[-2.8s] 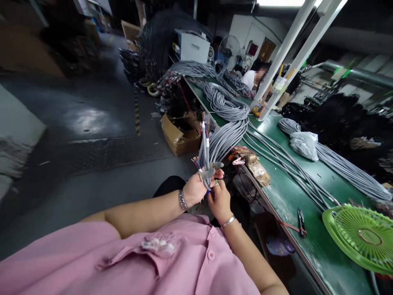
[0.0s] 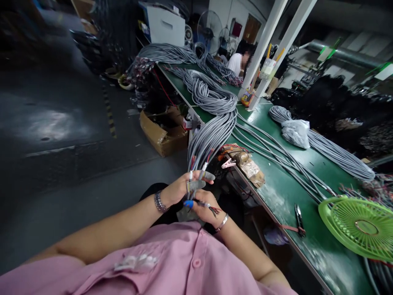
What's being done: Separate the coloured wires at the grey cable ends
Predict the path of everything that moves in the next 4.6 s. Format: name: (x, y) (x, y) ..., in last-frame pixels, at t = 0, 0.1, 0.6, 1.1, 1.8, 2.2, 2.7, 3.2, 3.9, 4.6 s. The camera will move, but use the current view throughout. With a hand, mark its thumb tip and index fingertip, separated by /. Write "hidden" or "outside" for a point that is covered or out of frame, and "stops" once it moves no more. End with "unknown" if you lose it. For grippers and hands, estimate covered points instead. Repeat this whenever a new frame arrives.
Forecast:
bunch of grey cable ends with coloured wires: (194, 180) (197, 182) (183, 171) (197, 172) (198, 184) (196, 177) (203, 174) (200, 170) (200, 171) (211, 167)
left hand: (206, 184)/(213, 178) (209, 187)/(215, 187) (196, 173)/(200, 173) (207, 174)/(206, 176) (207, 188)/(203, 194) (206, 179)/(204, 182) (209, 178)/(205, 183) (209, 173)/(205, 180) (210, 173)/(207, 177) (221, 171)/(215, 176)
right hand: (185, 204)/(187, 205) (183, 208)/(186, 208) (201, 195)/(196, 193) (194, 199)/(192, 203) (209, 181)/(212, 183) (213, 180)/(214, 183) (213, 175)/(214, 175) (215, 171)/(214, 175) (215, 176)/(215, 180) (236, 160)/(225, 162)

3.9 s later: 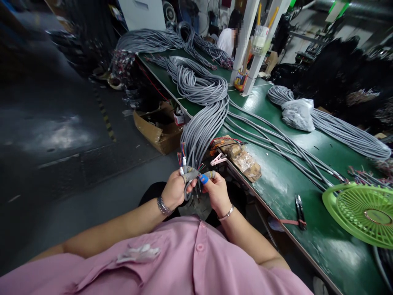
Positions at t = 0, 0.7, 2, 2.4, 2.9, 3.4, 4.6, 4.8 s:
bunch of grey cable ends with coloured wires: (185, 173) (196, 168) stops
left hand: (197, 173)/(194, 178) (208, 171)/(202, 176) (206, 170)/(200, 172) (206, 170)/(201, 172) (205, 173)/(202, 177) (206, 169)/(201, 173) stops
right hand: (201, 177)/(204, 180) (225, 156)/(214, 159) (229, 159)/(215, 162) (227, 155)/(217, 156) (228, 156)/(216, 158) (224, 155)/(215, 157) (227, 159)/(216, 161) (226, 156)/(217, 157)

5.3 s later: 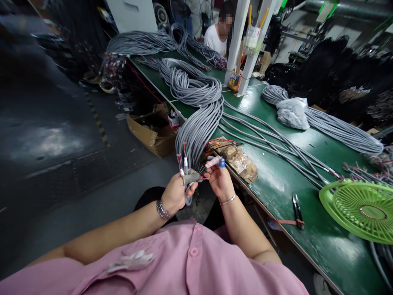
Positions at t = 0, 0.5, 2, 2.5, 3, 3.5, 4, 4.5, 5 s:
bunch of grey cable ends with coloured wires: (185, 174) (187, 171) (184, 174) (194, 187) (186, 183) (182, 179) (178, 174) (183, 179) (182, 176)
left hand: (198, 175)/(195, 179) (200, 172)/(196, 176) (197, 175)/(194, 179) (201, 196)/(199, 197) (198, 183)/(197, 190) (196, 180)/(195, 184) (191, 174)/(190, 177) (195, 180)/(193, 187) (195, 177)/(192, 182)
right hand: (221, 159)/(212, 161) (219, 158)/(213, 161) (222, 161)/(209, 167) (196, 187)/(201, 188) (203, 182)/(204, 183) (198, 176)/(200, 177) (196, 175)/(200, 178) (197, 177)/(199, 177) (227, 163)/(217, 168)

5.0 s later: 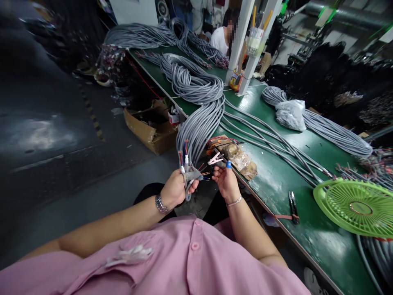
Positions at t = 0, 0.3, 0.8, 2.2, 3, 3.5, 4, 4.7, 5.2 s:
bunch of grey cable ends with coloured wires: (186, 171) (191, 167) (194, 166) (188, 169) (190, 165) (191, 167) (199, 182) (194, 180) (191, 177)
left hand: (199, 172)/(195, 178) (204, 168)/(201, 173) (204, 170)/(201, 173) (201, 169)/(198, 172) (203, 166)/(199, 169) (202, 169)/(200, 172) (206, 189)/(203, 191) (205, 184)/(201, 192) (202, 179)/(199, 185)
right hand: (228, 161)/(219, 165) (225, 158)/(213, 162) (224, 155)/(215, 159) (225, 155)/(215, 159) (220, 156)/(213, 157) (227, 158)/(213, 161) (202, 179)/(206, 181) (202, 178)/(204, 177) (201, 173)/(202, 174)

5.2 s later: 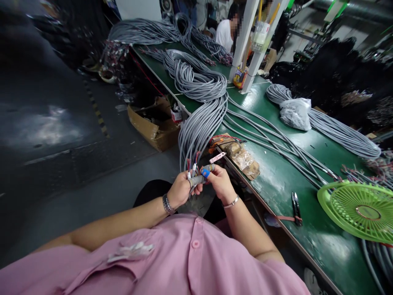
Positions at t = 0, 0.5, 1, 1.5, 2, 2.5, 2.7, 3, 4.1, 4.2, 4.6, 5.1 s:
bunch of grey cable ends with coloured wires: (192, 175) (188, 170) (197, 164) (199, 166) (196, 165) (197, 164) (193, 166) (192, 165) (190, 165) (191, 165) (195, 165) (188, 166)
left hand: (203, 178)/(201, 184) (199, 170)/(198, 173) (208, 168)/(206, 171) (210, 170)/(206, 174) (205, 169)/(205, 170) (207, 168)/(204, 170) (204, 168)/(202, 172) (204, 167)/(202, 172) (204, 167)/(200, 168) (204, 166)/(200, 168) (207, 168)/(203, 169) (201, 168)/(197, 168)
right hand: (203, 171)/(204, 173) (225, 161)/(216, 165) (227, 157)/(216, 161) (227, 154)/(216, 159) stops

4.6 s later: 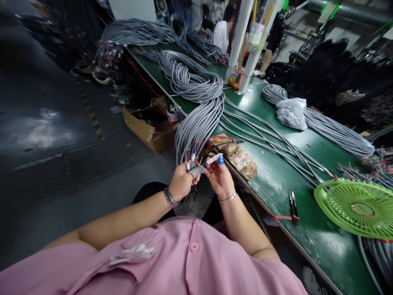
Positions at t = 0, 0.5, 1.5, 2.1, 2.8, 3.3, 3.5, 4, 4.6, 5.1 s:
bunch of grey cable ends with coloured wires: (191, 166) (184, 167) (190, 167) (188, 161) (190, 162) (182, 166) (176, 170) (153, 185) (143, 204) (175, 206)
left hand: (204, 169)/(200, 171) (197, 170)/(193, 169) (201, 170)/(197, 172) (202, 162)/(197, 162) (202, 165)/(199, 164) (191, 166)/(195, 171) (184, 167)/(193, 168) (164, 182)/(173, 176) (149, 205)/(170, 206) (184, 208)/(191, 213)
right hand: (221, 156)/(213, 158) (221, 156)/(212, 158) (227, 155)/(214, 157) (219, 156)/(214, 161) (221, 154)/(214, 156) (224, 162)/(215, 166) (223, 168)/(215, 170) (212, 185)/(209, 184) (194, 196)/(192, 192) (190, 199)/(190, 196)

